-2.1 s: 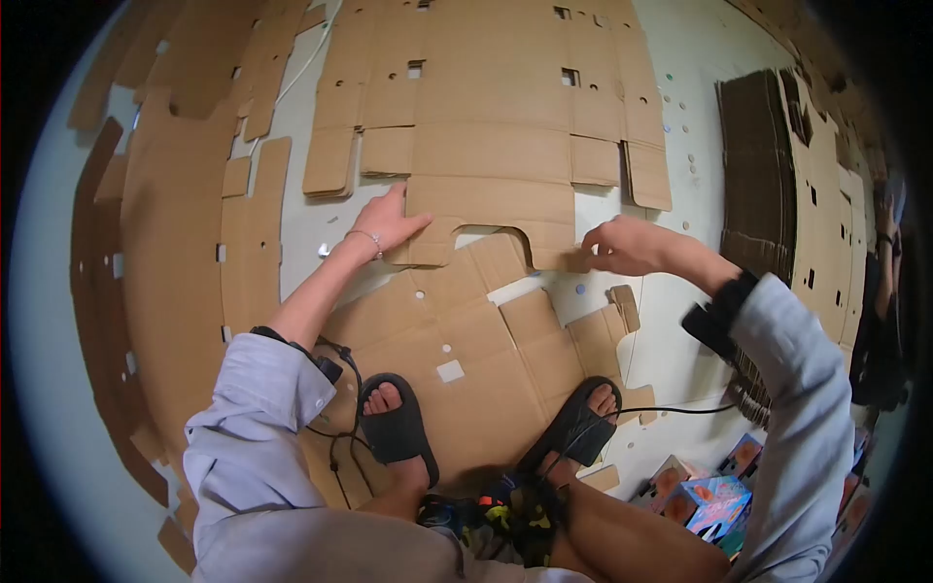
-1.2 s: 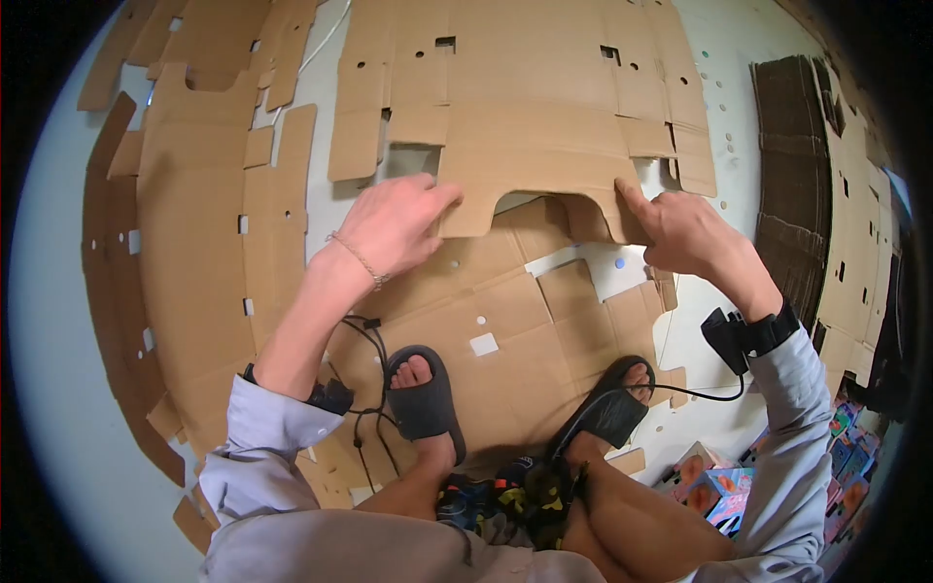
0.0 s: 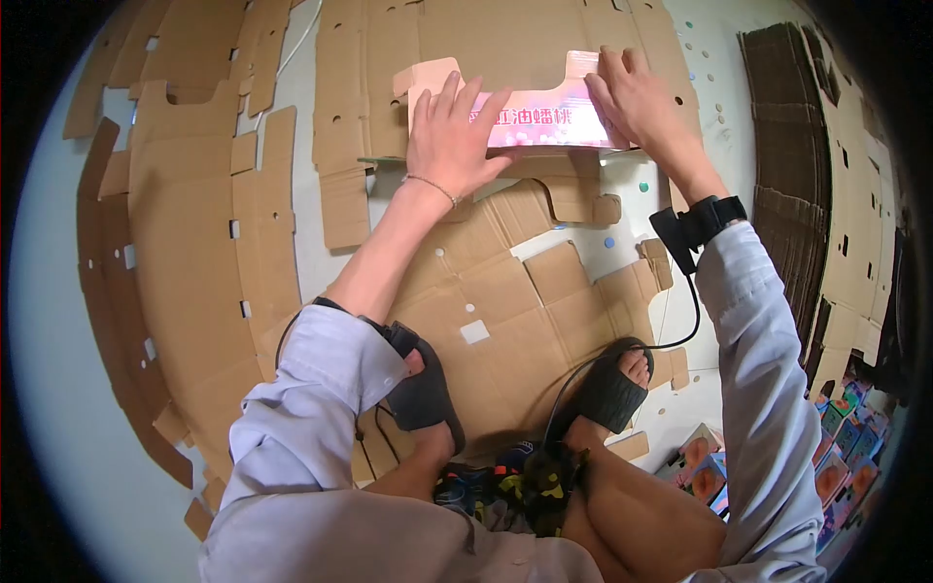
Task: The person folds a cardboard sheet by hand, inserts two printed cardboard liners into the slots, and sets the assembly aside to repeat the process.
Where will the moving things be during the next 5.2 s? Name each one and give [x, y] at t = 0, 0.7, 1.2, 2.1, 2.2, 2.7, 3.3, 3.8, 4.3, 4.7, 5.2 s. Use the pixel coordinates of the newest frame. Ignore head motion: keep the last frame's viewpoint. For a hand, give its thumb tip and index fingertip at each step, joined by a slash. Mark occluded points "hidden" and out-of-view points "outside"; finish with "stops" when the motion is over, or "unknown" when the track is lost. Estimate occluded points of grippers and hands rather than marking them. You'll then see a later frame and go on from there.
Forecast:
die-cut cardboard box sheet with peach print: [503, 36] [504, 38] [505, 38] [505, 43] [508, 45] [502, 56] [496, 12] [499, 5] [505, 25] [501, 4] [509, 2]
left hand: [508, 153]/[506, 89] [514, 131]/[496, 74] [516, 129]/[494, 70] [512, 97]/[494, 57] [512, 94]/[495, 58] [505, 90]/[490, 54] [488, 103]/[466, 70] [417, 149]/[385, 110] [449, 152]/[436, 131] [430, 112]/[447, 115] [451, 108]/[448, 100]
right hand: [593, 85]/[605, 71] [572, 101]/[571, 91] [567, 93]/[572, 86] [556, 77]/[560, 53] [556, 78]/[561, 52] [559, 76]/[564, 51] [557, 72]/[561, 50] [604, 114]/[616, 86] [597, 150]/[626, 112] [600, 123]/[590, 117] [603, 116]/[580, 118]

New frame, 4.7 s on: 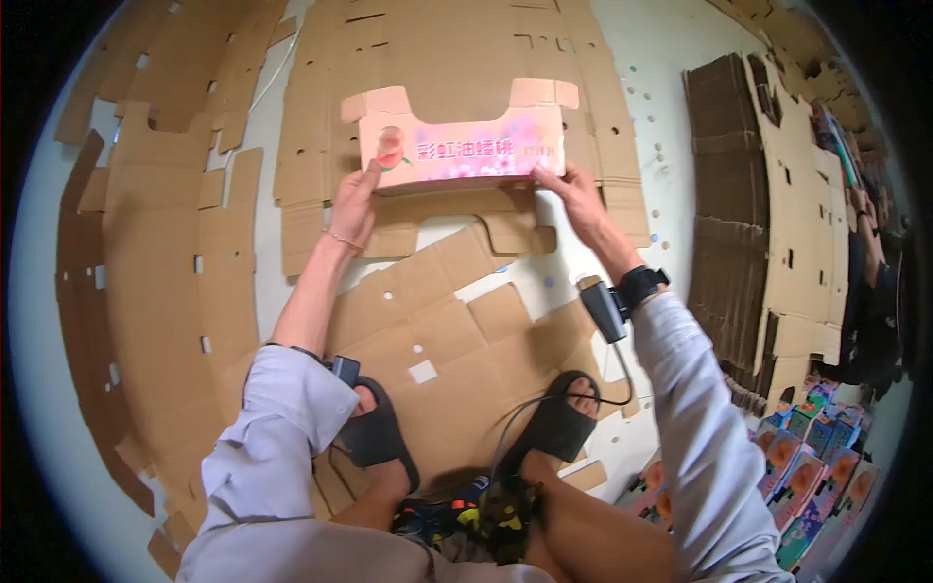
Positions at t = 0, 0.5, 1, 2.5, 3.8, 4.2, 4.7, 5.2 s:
die-cut cardboard box sheet with peach print: [452, 61] [459, 58] [457, 56] [448, 35] [447, 77] [439, 77] [449, 80] [455, 84]
left hand: [382, 163]/[397, 166] [400, 160]/[399, 152] [402, 163]/[400, 151] [408, 123]/[374, 99] [284, 185]/[274, 171] [266, 219]/[271, 171] [284, 186]/[277, 185] [325, 161]/[309, 175]
right hand: [536, 171]/[528, 165] [539, 164]/[518, 167] [540, 163]/[520, 163] [514, 129]/[540, 122] [647, 187]/[646, 186] [669, 180]/[660, 169] [640, 157]/[642, 170] [611, 161]/[623, 161]

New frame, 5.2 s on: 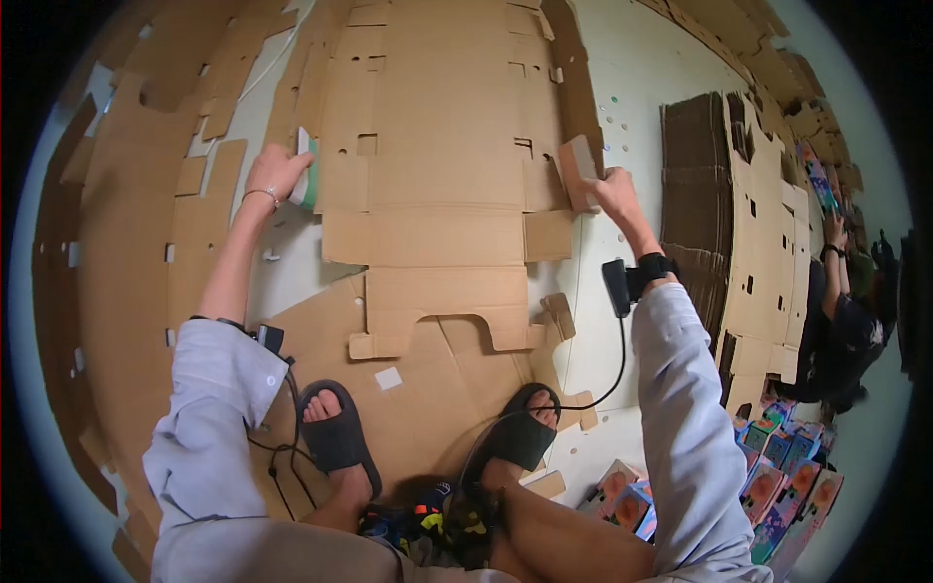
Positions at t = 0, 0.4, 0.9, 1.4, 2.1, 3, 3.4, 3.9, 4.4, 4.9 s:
left hand: [311, 161]/[293, 172] [338, 157]/[321, 122] [350, 159]/[334, 119] [383, 164]/[353, 121] [358, 154]/[339, 125] [351, 149]/[349, 90] [368, 110]/[343, 88] [370, 105]/[344, 56] [383, 81]/[384, 68] [379, 87]/[380, 73]
right hand: [584, 186]/[595, 186] [563, 182]/[573, 143] [540, 182]/[558, 143] [511, 173]/[548, 139] [538, 153]/[555, 139] [508, 141]/[533, 89] [517, 95]/[552, 84] [518, 107]/[550, 93] [518, 87]/[523, 76] [526, 97]/[537, 81]

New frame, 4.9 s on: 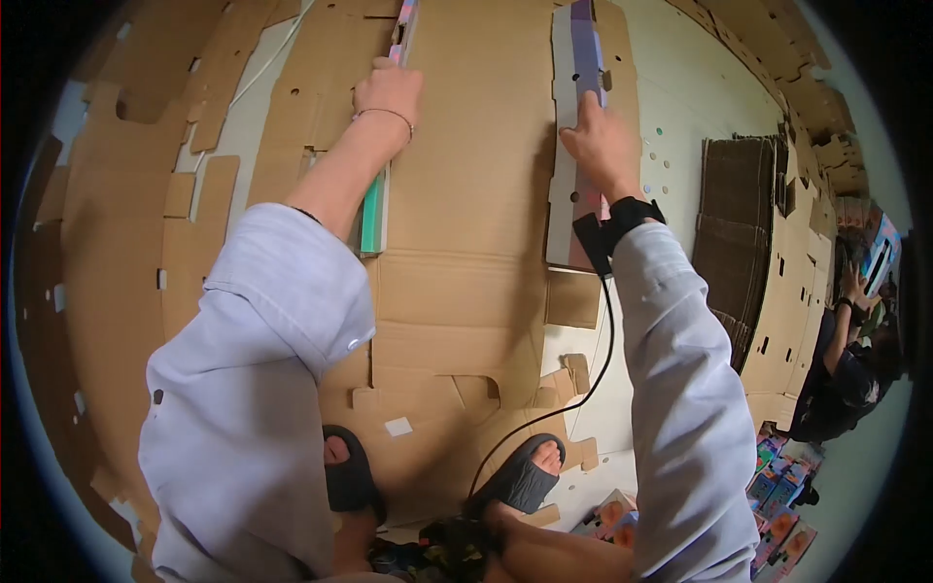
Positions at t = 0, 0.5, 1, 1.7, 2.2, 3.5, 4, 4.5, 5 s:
die-cut cardboard box sheet with peach print: [474, 114] [475, 123] [469, 123] [475, 122] [475, 103] [471, 215] [470, 216] [458, 227] [453, 244]
left hand: [396, 103]/[397, 84] [408, 102]/[425, 53] [407, 98]/[386, 51] [468, 120]/[464, 75] [473, 109]/[460, 76] [463, 227]/[445, 179] [465, 232]/[451, 179] [427, 229]/[439, 177] [309, 329]/[358, 300]
right hand: [573, 133]/[587, 115] [550, 130]/[566, 86] [553, 101]/[577, 79] [480, 105]/[514, 75] [479, 104]/[508, 72] [476, 220]/[505, 180] [485, 216]/[503, 178] [513, 219]/[522, 155] [572, 265]/[563, 221]

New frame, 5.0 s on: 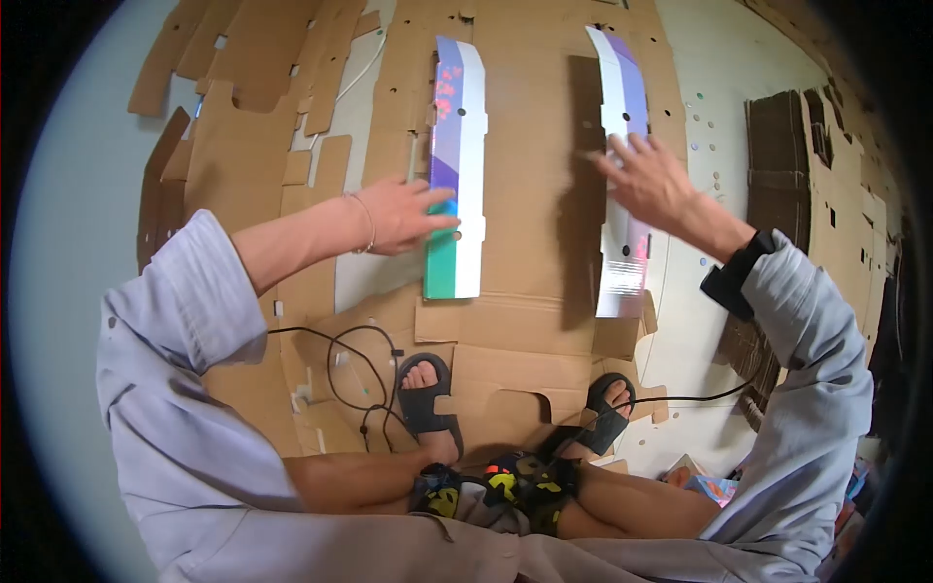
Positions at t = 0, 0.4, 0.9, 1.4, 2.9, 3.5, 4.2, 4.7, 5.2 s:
die-cut cardboard box sheet with peach print: [525, 175] [541, 177] [537, 180] [567, 63] [529, 79] [535, 73] [542, 62] [546, 98] [544, 90]
left hand: [417, 241]/[456, 219] [500, 224]/[490, 210] [384, 192]/[370, 174] [194, 106]/[215, 72] [446, 263]/[460, 233] [449, 152]/[424, 107] [501, 90]/[494, 82] [491, 205]/[487, 170] [474, 196]/[449, 176]
right hand: [619, 192]/[607, 157] [620, 193]/[634, 190] [680, 174]/[693, 174] [809, 97]/[793, 90] [595, 264]/[608, 249] [647, 143]/[649, 143] [656, 114]/[650, 104] [636, 215]/[646, 191] [627, 206]/[641, 191]

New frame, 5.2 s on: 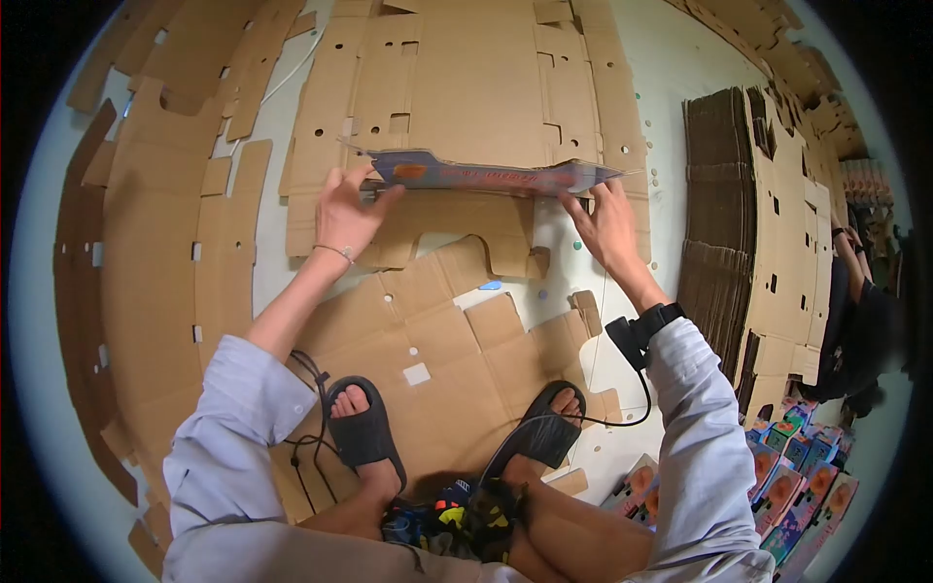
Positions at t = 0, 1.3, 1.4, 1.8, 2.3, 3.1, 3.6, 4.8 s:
die-cut cardboard box sheet with peach print: [478, 80] [483, 78] [482, 77] [486, 71] [493, 73] [489, 55] [478, 60] [476, 79]
left hand: [398, 196]/[371, 176] [395, 211]/[395, 185] [384, 195]/[377, 171] [324, 207]/[315, 182] [401, 193]/[403, 173] [402, 153]/[401, 155] [419, 121]/[413, 137] [273, 194]/[275, 196]
right hand: [565, 201]/[580, 186] [538, 223]/[538, 158] [531, 224]/[527, 161] [531, 222]/[524, 166] [528, 207]/[518, 178] [540, 160]/[521, 172] [528, 124]/[520, 146] [654, 198]/[641, 200]

